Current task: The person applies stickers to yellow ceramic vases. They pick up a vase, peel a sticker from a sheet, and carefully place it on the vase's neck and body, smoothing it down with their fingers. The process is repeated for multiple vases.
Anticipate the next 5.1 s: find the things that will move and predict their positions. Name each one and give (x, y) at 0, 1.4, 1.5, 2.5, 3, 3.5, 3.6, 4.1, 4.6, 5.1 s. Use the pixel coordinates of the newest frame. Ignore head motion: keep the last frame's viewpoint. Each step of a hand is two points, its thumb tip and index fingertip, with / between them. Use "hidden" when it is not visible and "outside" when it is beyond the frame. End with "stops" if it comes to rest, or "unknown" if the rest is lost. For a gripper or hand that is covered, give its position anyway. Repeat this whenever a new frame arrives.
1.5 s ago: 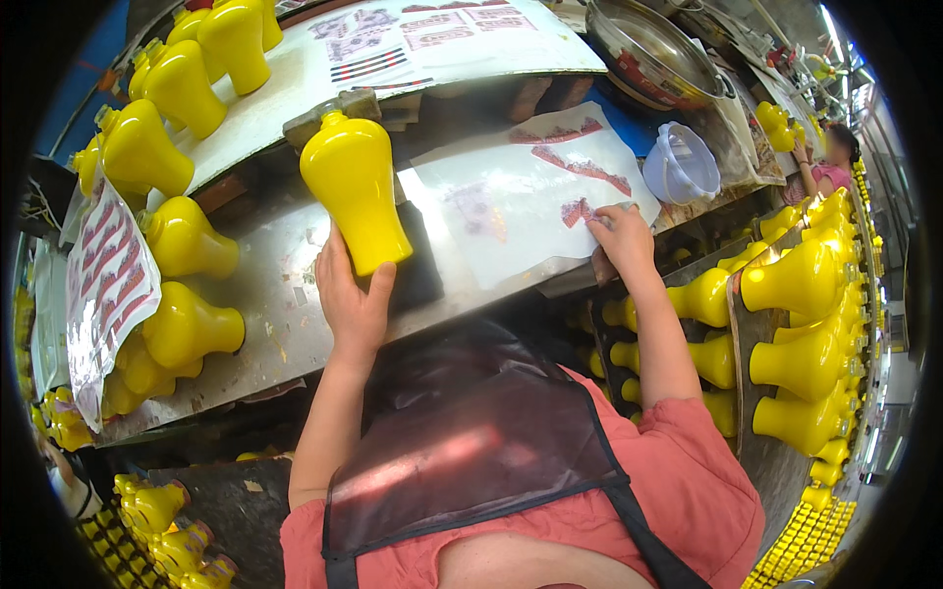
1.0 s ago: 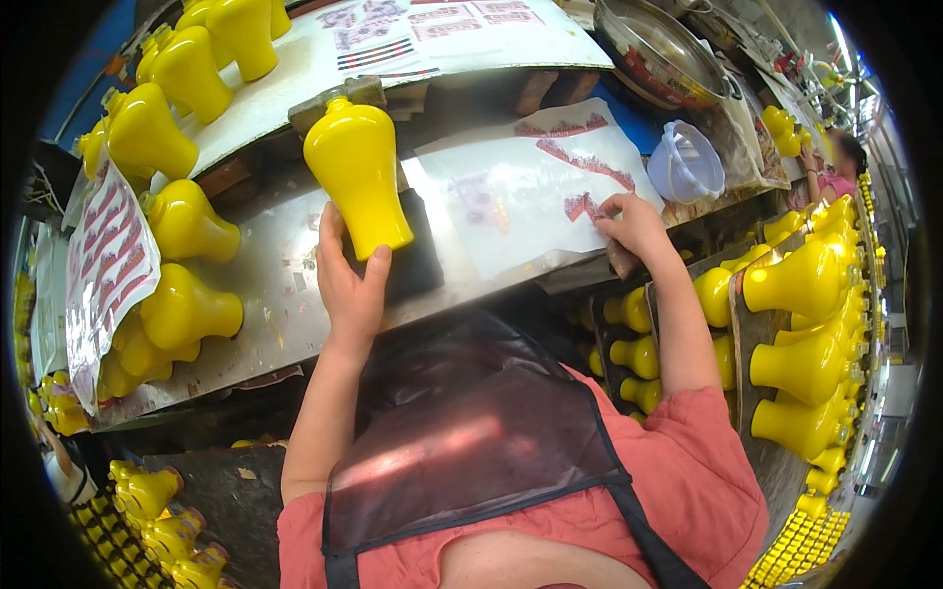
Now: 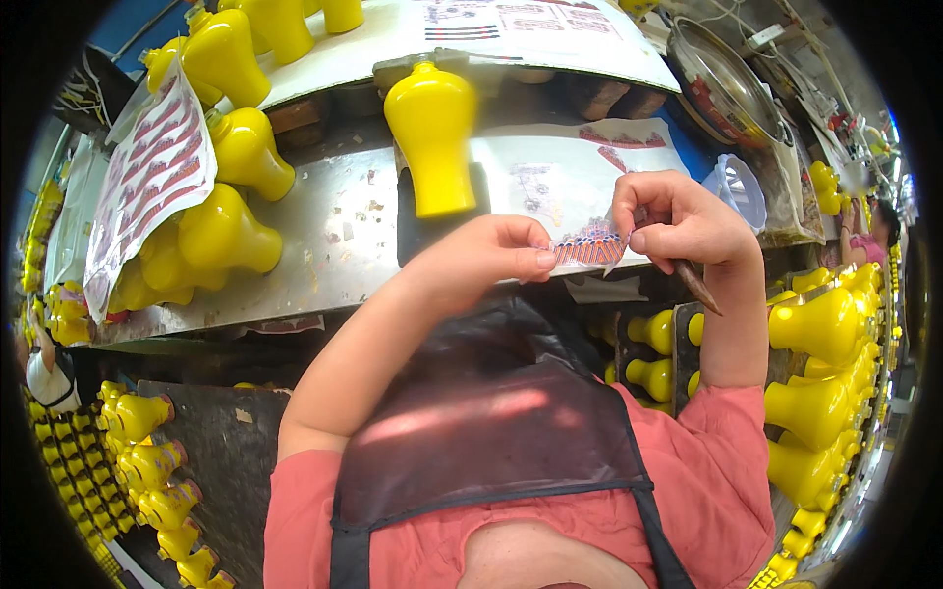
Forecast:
red patterned decal strip: (588, 247) (457, 204) (457, 204) (457, 210) stops
brown flat scraper: (695, 284) (567, 223) (567, 223) (508, 254) (509, 255) (521, 254) (514, 256) (504, 257) stops
left hand: (555, 262)/(549, 263) (406, 213)/(402, 207) (407, 212)/(403, 207) (438, 207)/(408, 167) (440, 214)/(412, 173) (421, 202)/(406, 166) (428, 200)/(408, 167) (441, 200)/(412, 168) stops
right hand: (635, 248)/(628, 239) (507, 194)/(514, 198) (508, 194)/(514, 198) (469, 199)/(484, 141) (464, 205)/(485, 140) (486, 189)/(483, 147) (476, 190)/(480, 146) (458, 195)/(479, 141) (464, 198)/(481, 145) (465, 205)/(483, 151)

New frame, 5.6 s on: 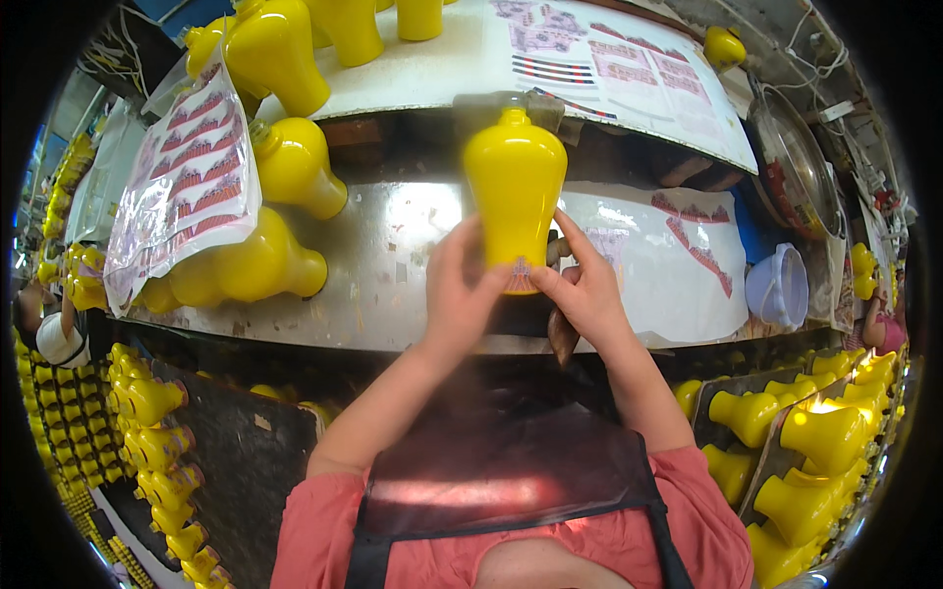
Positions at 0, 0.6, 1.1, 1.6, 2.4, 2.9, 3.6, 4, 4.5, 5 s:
red patterned decal strip: (520, 277) (522, 274) (522, 273) (524, 275) (507, 277) (521, 273) (512, 269) stops
brown flat scraper: (563, 334) (566, 331) (564, 332) (577, 316) (519, 266) (535, 251) (565, 334) stops
left hand: (506, 267)/(479, 221) (502, 266)/(481, 217) (506, 266)/(480, 215) (508, 272)/(480, 216) (508, 297)/(483, 237) (511, 320)/(486, 264) (513, 281)/(490, 219) (494, 267)/(478, 220) (476, 256)/(460, 217) (471, 253)/(461, 217)
right hand: (529, 269)/(555, 206) (539, 263)/(557, 208) (533, 265)/(555, 207) (570, 239)/(569, 207) (545, 277)/(534, 246) (561, 274)/(545, 253) (539, 265)/(550, 219) stops

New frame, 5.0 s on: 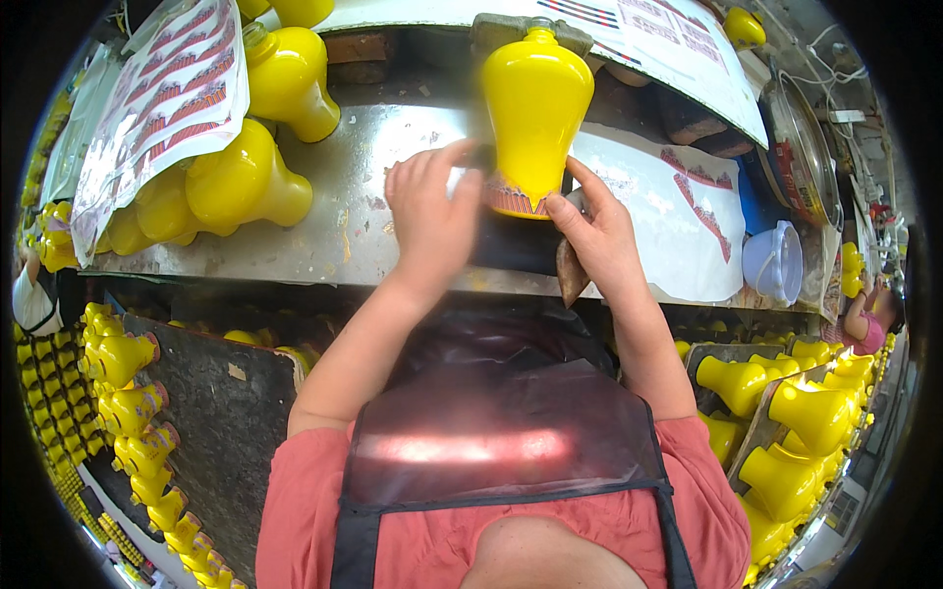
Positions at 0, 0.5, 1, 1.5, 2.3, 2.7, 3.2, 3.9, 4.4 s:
red patterned decal strip: (514, 202) (522, 204) (525, 206) (533, 206) (526, 204) (519, 200) (523, 198) (521, 198) (542, 201)
brown flat scraper: (572, 271) (570, 270) (570, 269) (593, 240) (586, 270) (577, 277) stops
left hand: (480, 180)/(470, 141) (511, 190)/(489, 140) (516, 188)/(488, 134) (503, 187)/(487, 138) (506, 251)/(492, 195) (507, 247)/(483, 187) (518, 242)/(491, 173) (524, 244)/(495, 178) (533, 204)/(537, 138)
right hand: (547, 199)/(561, 159) (538, 196)/(557, 156) (540, 194)/(556, 157) (600, 171)/(570, 167) (574, 195)/(581, 163) (547, 205)/(566, 164) (549, 205)/(564, 172) (548, 203)/(561, 173) (565, 204)/(554, 171)

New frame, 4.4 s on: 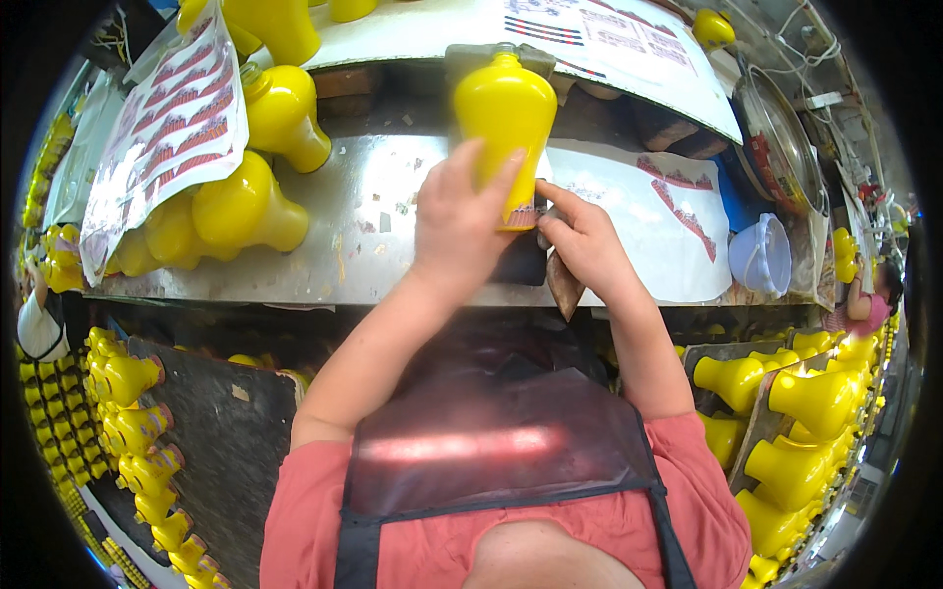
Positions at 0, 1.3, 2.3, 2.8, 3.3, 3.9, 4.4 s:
red patterned decal strip: (520, 216) (516, 225) (533, 218) (518, 218) (504, 218) (510, 213) (498, 212)
brown flat scraper: (563, 286) (530, 303) (568, 284) (552, 271) (551, 271) (551, 278) (532, 282)
left hand: (512, 220)/(509, 157) (504, 215)/(472, 156) (508, 215)/(474, 159) (513, 216)/(470, 156) (513, 228)/(489, 142) (509, 224)/(487, 149) (504, 223)/(475, 145)
right hand: (542, 217)/(531, 187) (521, 249)/(550, 204) (559, 211)/(554, 214) (538, 208)/(533, 210) (526, 202)/(527, 199) (528, 205)/(532, 192) (522, 208)/(529, 187)

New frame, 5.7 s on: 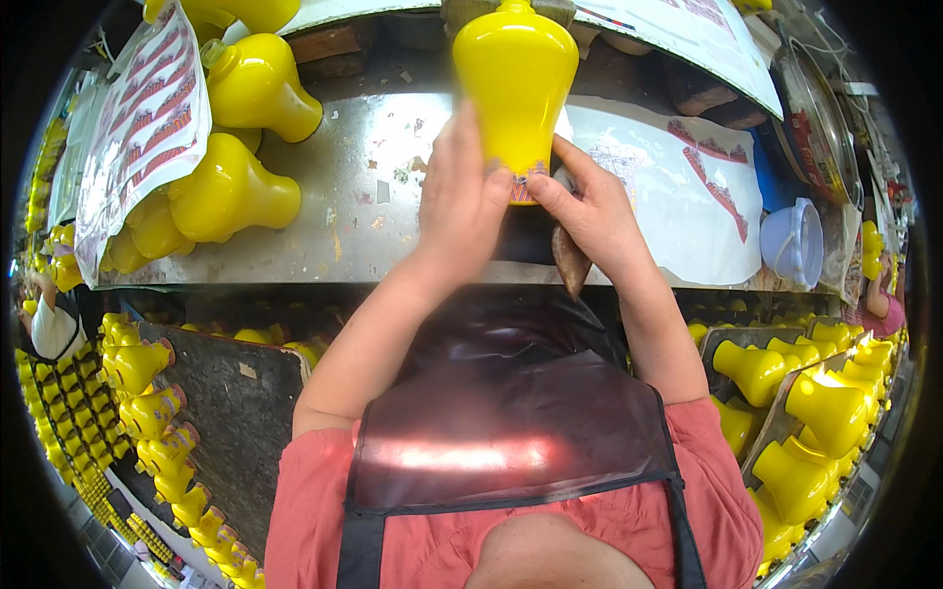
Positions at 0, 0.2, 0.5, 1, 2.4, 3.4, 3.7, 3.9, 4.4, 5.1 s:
brown flat scraper: (570, 261) (571, 262) (571, 259) (570, 260) (567, 165) (556, 171) (577, 183) (578, 198) (558, 214) (549, 132)
left hand: (502, 176)/(470, 99) (496, 175)/(463, 102) (498, 182)/(468, 110) (501, 183)/(467, 106) (522, 194)/(475, 101) (512, 199)/(472, 112) (515, 199)/(490, 111) (519, 200)/(510, 121) (508, 189)/(485, 100) (515, 184)/(468, 102)
right hand: (532, 177)/(538, 139) (540, 174)/(539, 140) (537, 174)/(538, 139) (535, 173)/(537, 136) (577, 170)/(582, 139) (566, 189)/(573, 153) (570, 191)/(581, 154) (578, 192)/(589, 163) (569, 199)/(580, 174) (556, 164)/(550, 136)

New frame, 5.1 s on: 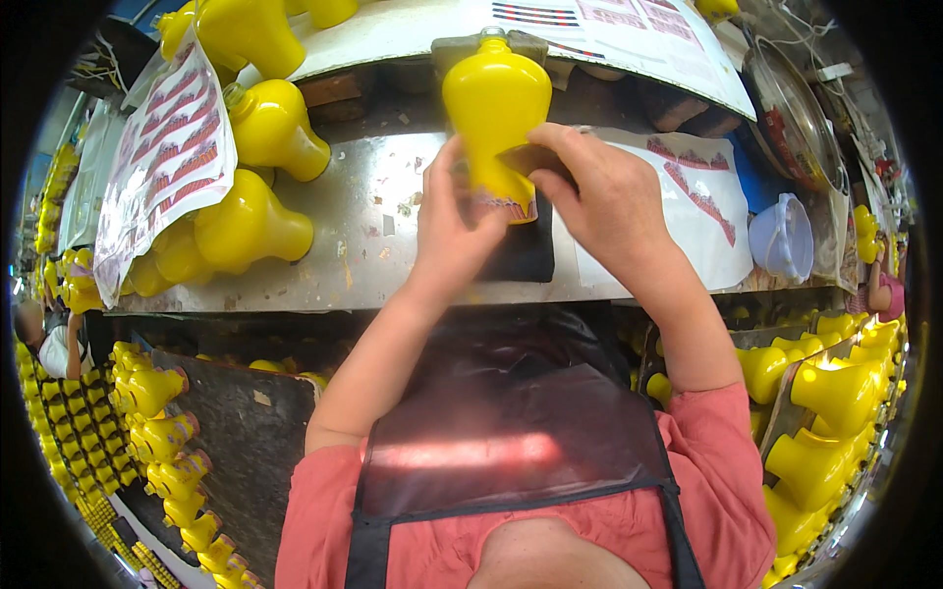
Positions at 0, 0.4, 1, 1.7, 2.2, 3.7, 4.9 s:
brown flat scraper: (530, 161) (496, 177) (554, 233) (526, 243) (527, 198) (548, 151) (502, 182)
left hand: (506, 211)/(460, 140) (504, 221)/(470, 140) (503, 216)/(480, 138) (492, 208)/(485, 138) (503, 211)/(460, 139) (507, 217)/(470, 139) (512, 214)/(482, 142)
right hand: (539, 189)/(531, 164) (518, 178)/(511, 156) (560, 220)/(565, 199) (542, 220)/(544, 206) (548, 190)/(547, 160) (555, 172)/(556, 150) (530, 183)/(515, 156)

